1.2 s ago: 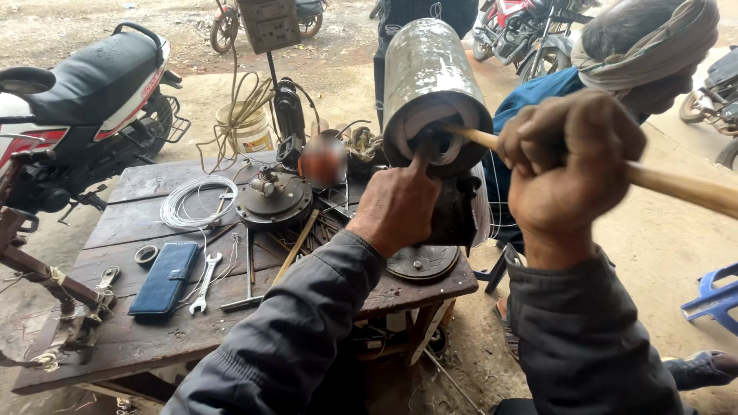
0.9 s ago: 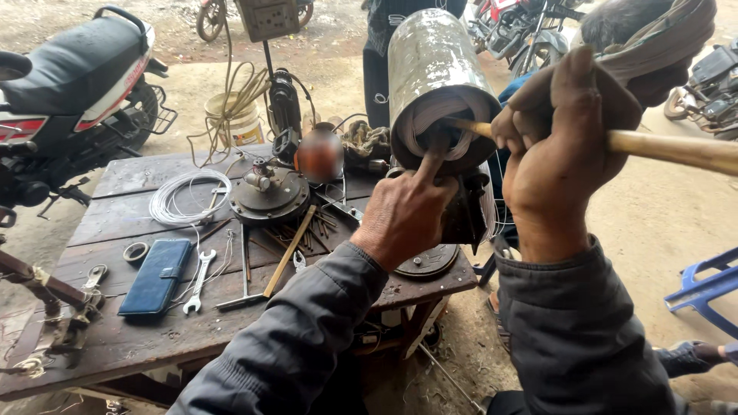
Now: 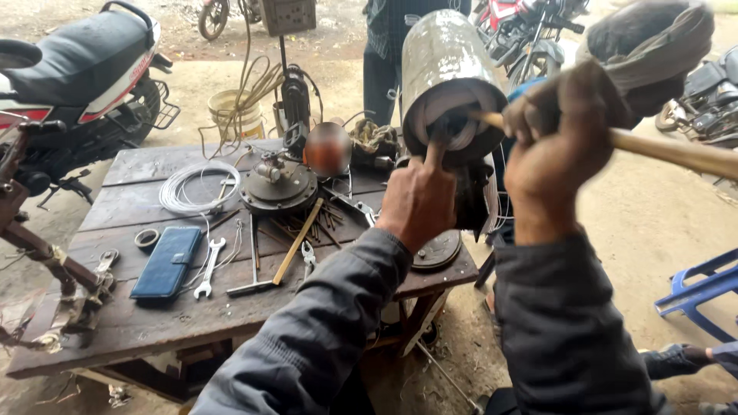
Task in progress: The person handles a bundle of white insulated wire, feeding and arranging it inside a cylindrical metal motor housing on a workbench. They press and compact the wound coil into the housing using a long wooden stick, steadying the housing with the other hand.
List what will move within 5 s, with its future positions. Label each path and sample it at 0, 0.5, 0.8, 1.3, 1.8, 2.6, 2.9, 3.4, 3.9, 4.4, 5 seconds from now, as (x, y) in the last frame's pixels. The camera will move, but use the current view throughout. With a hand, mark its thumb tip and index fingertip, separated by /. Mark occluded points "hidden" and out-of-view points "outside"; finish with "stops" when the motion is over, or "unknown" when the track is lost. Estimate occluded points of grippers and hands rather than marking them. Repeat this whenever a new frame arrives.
long wooden stick: (617, 139) (619, 147) (613, 117) (587, 146) (665, 140) (639, 140) (623, 133) (676, 172) (629, 148) (610, 153) (642, 184)
left hand: (443, 194)/(435, 189) (442, 193)/(433, 195) (440, 200)/(441, 192) (445, 189)/(436, 192) (449, 193)/(436, 188) (465, 187)/(440, 180) (466, 193)/(443, 182) (470, 187)/(440, 177) (466, 192)/(446, 183) (449, 205)/(441, 184) (446, 203)/(433, 201)
right hand: (587, 71)/(544, 122) (677, 96)/(594, 141) (654, 60)/(595, 115) (556, 75)/(516, 116) (657, 69)/(583, 126) (675, 83)/(599, 128) (660, 79)/(600, 128) (667, 100)/(598, 146) (615, 83)/(569, 119) (554, 66)/(520, 98) (616, 101)/(571, 146)

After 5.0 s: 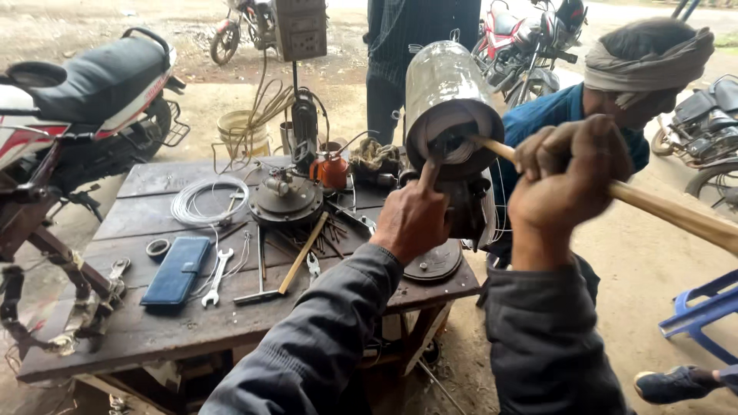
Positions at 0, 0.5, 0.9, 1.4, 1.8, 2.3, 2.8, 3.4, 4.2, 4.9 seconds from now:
long wooden stick: (617, 191) (636, 156) (651, 132) (602, 150) (630, 178) (618, 136) (662, 164) (612, 157) (622, 164) (666, 146)
left hand: (443, 214)/(432, 212) (449, 208)/(432, 198) (442, 198)/(430, 196) (468, 204)/(439, 195) (458, 213)/(439, 202) (453, 214)/(437, 203) (445, 208)/(435, 202) (467, 211)/(445, 204) (465, 212)/(443, 202) (424, 172)/(402, 152)
right hand: (589, 118)/(554, 159) (619, 94)/(571, 139) (641, 80)/(589, 132) (586, 87)/(546, 125) (594, 104)/(560, 155) (627, 82)/(583, 128) (645, 92)/(588, 144) (572, 96)/(540, 128) (585, 96)/(551, 137) (637, 94)/(584, 147)

